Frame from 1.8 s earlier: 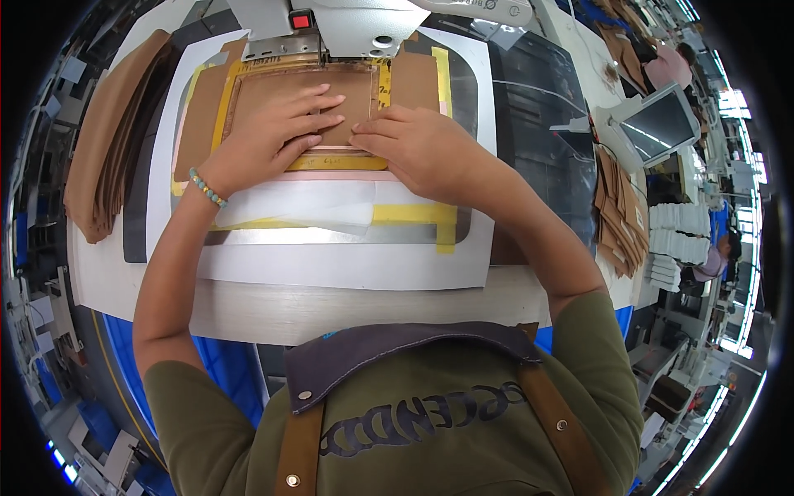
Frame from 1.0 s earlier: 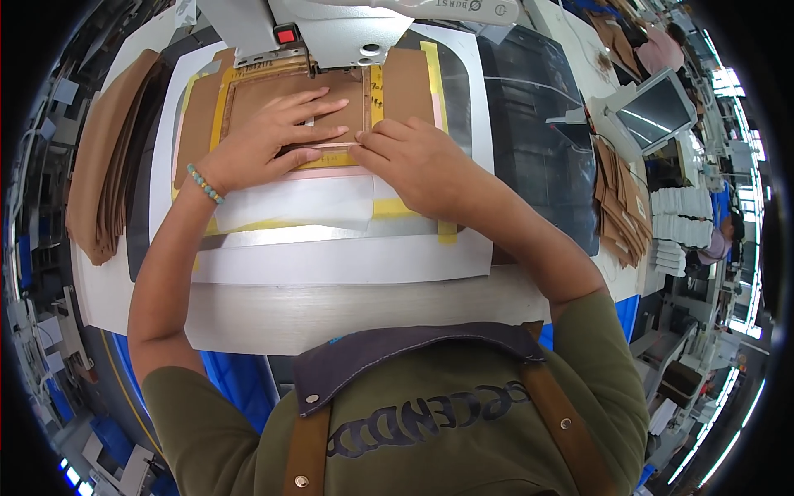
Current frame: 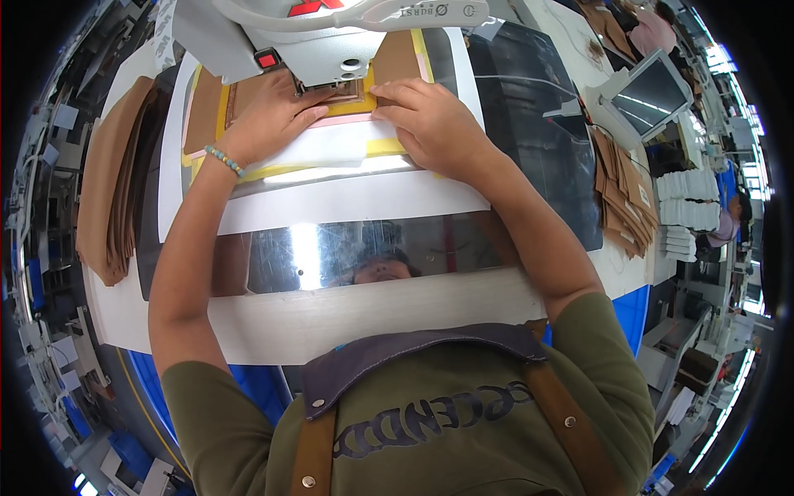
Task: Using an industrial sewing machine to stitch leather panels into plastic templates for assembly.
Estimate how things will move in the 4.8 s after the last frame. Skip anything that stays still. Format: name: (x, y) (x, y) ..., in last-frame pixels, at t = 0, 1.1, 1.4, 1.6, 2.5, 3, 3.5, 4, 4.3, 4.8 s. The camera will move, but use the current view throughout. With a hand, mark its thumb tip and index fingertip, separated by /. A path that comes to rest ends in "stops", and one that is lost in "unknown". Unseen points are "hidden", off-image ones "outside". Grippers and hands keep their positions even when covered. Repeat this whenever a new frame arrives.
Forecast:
brown leather panel with white label: (304, 74) (329, 79) (374, 79) (397, 74) (236, 145) (136, 299) (214, 384) (209, 380) (209, 395) hidden
yellow-framed plastic sewing template: (313, 108) (329, 117) (380, 110) (401, 107) (408, 107) stops
small white strip: hidden hidden hidden hidden hidden hidden hidden (374, 127) (369, 111) (425, 64)
left hand: (321, 108)/(331, 89) (212, 115)/(211, 92) (259, 101)/(257, 84) (287, 97)/(272, 89) (146, 193)/(147, 168) (110, 370)/(87, 366) (251, 426)/(243, 419) (224, 386)/(198, 395) (175, 381)/(155, 384) (294, 164)/(293, 133)
right hand: (399, 126)/(381, 116) (429, 155)/(409, 144) (368, 178)/(345, 159) (382, 163)/(363, 143) (395, 151)/(390, 135) (397, 143)/(400, 130) (399, 136)/(403, 128) (399, 128)/(400, 121) (398, 118)/(398, 125) (430, 52)/(420, 43)

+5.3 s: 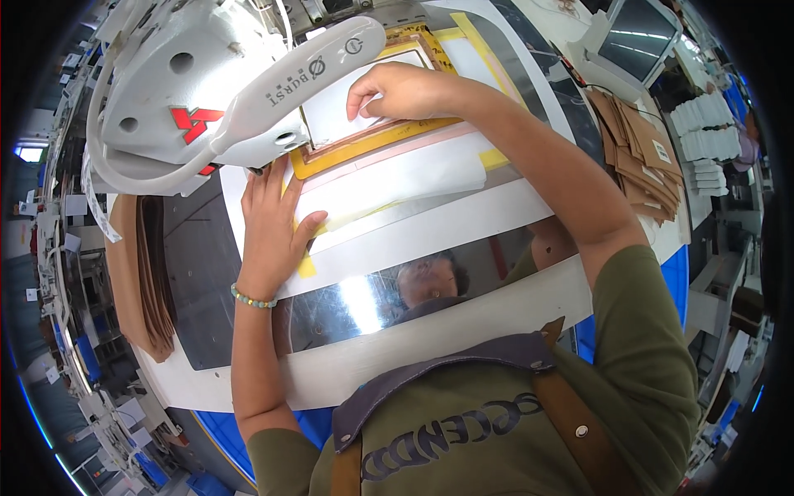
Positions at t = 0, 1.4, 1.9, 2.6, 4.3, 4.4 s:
small white strip: (366, 112) (323, 139) hidden hidden hidden hidden
left hand: (324, 211)/(299, 172) (327, 205)/(303, 158) (309, 200)/(291, 162) (311, 199)/(292, 160) (149, 217)/(137, 205) (143, 237)/(133, 226)
right hand: (364, 115)/(355, 119) (335, 133)/(323, 141) (436, 90)/(434, 93) (444, 97)/(435, 99) (436, 96)/(418, 94) (445, 92)/(429, 91)

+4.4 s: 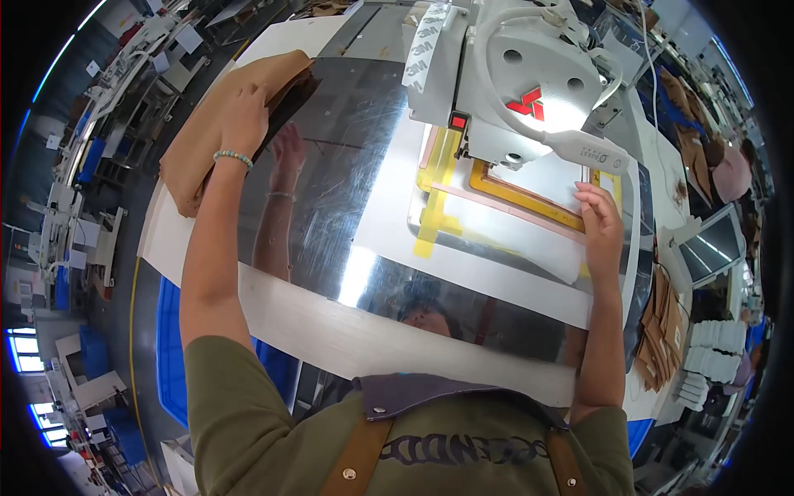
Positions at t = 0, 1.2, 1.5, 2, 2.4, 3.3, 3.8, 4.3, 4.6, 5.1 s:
plain brown leather panel: (230, 118) (361, 162) (361, 165) (383, 157) (490, 168) (551, 182) (545, 180) (533, 174) (535, 173) (548, 182)
left hand: (267, 106)/(266, 90) (324, 225)/(341, 200) (257, 225)/(261, 216) (260, 204)/(271, 188) (354, 182)/(375, 165) (418, 198)/(442, 171) (425, 204)/(441, 170) (425, 214)/(438, 173) (423, 209)/(432, 172) (411, 202)/(427, 170)
right hand: (583, 207)/(574, 198) (474, 239)/(465, 224) (448, 217)/(441, 209) (469, 217)/(474, 222) (559, 245)/(561, 246) (588, 271)/(606, 241) stops

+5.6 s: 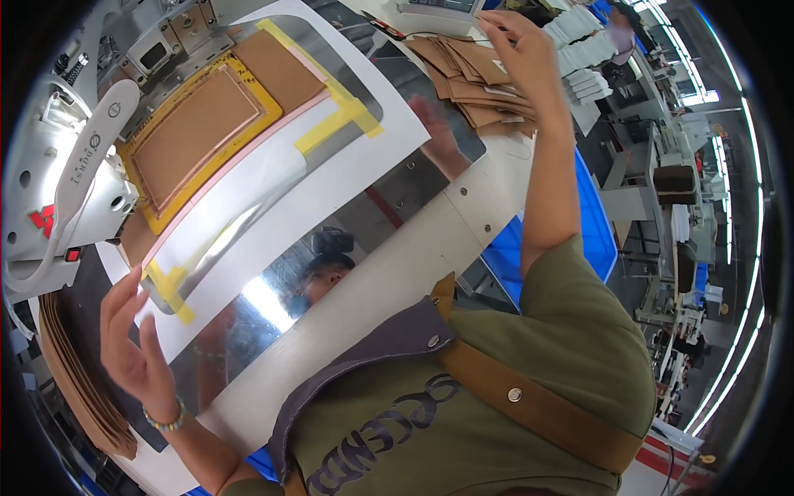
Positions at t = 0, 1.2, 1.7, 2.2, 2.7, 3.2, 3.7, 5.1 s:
small brown pocket piece with label: hidden (376, 12) (187, 138) (183, 141) (191, 133) (184, 141) (186, 140) (202, 125)
left hand: (150, 315)/(142, 292) (189, 332)/(193, 312) (129, 263)/(128, 246) (150, 216)/(151, 185) (147, 215)/(148, 188) (150, 212)/(153, 181) (147, 206)/(150, 171) (146, 209)/(137, 190)
right hand: (484, 33)/(480, 22) (362, 5)/outside (196, 125)/(189, 130) (188, 145)/(182, 149) (181, 189)/(163, 209) (187, 149)/(177, 147) (189, 138)/(195, 133) (187, 173)/(169, 190)

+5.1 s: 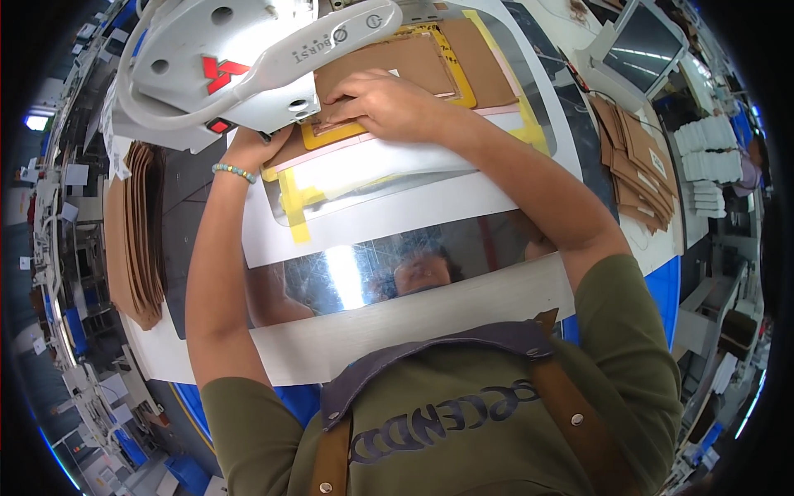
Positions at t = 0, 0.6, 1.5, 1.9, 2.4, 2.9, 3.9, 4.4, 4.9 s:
plain brown leather panel: (378, 84) (378, 84) (391, 131) (394, 144) (394, 141) (390, 140) (349, 154) (318, 166) (289, 178)
small brown pocket piece with label: (382, 77) (378, 74) (388, 125) (394, 140) (396, 139) (394, 140) (350, 149) (317, 161) (286, 175)
yellow-framed plastic sewing template: (391, 122) (391, 122) (399, 170) (407, 191) (408, 187) (406, 186) (365, 199) (334, 208) (310, 218)
left hand: (290, 123)/(286, 102) (290, 122)/(285, 104) (263, 168)/(269, 148) (282, 189)/(294, 169) (348, 180)/(365, 141) (356, 179)/(361, 141) (366, 172)/(366, 142) (354, 171)/(355, 140) (327, 161)/(331, 136)
right hand: (356, 113)/(329, 119) (357, 111)/(329, 119) (352, 122)/(337, 124) (377, 132)/(362, 130) (475, 130)/(453, 110) (473, 129)/(456, 113) (426, 132)/(415, 118) (382, 141)/(376, 132) (375, 158)/(360, 142)

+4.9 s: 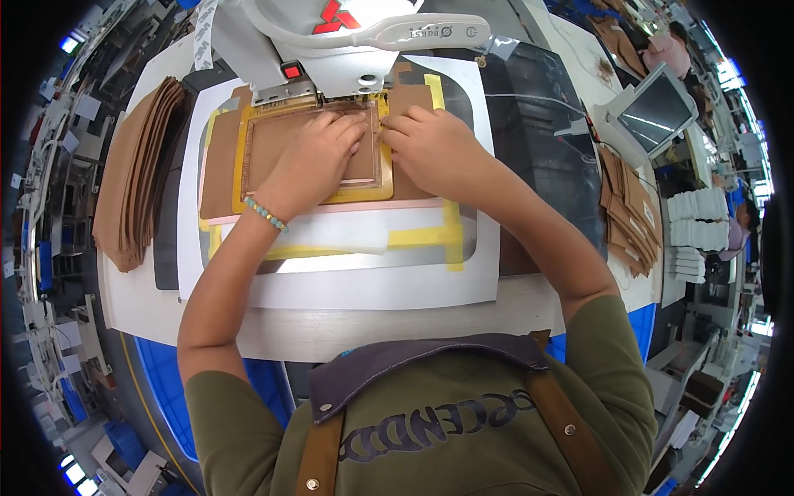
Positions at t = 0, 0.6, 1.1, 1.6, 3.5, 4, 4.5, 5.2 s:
plain brown leather panel: (316, 151) (315, 146) (316, 143) (316, 131) (296, 61) (345, 49) (365, 45) (361, 43)
small brown pocket piece with label: (313, 149) (310, 144) (311, 141) (310, 130) (290, 58) (344, 45) (366, 40) (361, 38)
yellow-framed plastic sewing template: (325, 195) (326, 190) (328, 186) (327, 172) (303, 94) (350, 80) (366, 74) (361, 70)
left hand: (355, 146)/(365, 124) (314, 175)/(334, 155) (331, 197)/(350, 168) (333, 176)/(359, 146) (197, 115)/(195, 102) (231, 100)/(230, 87) (255, 84)/(249, 71) (275, 62)/(261, 51)
right hand: (399, 155)/(389, 137) (390, 185)/(363, 172) (389, 199)/(374, 190) (388, 187)/(373, 175) (492, 368)/(488, 349) (456, 346)/(450, 328) (465, 331)/(458, 322) (462, 331)/(459, 319)

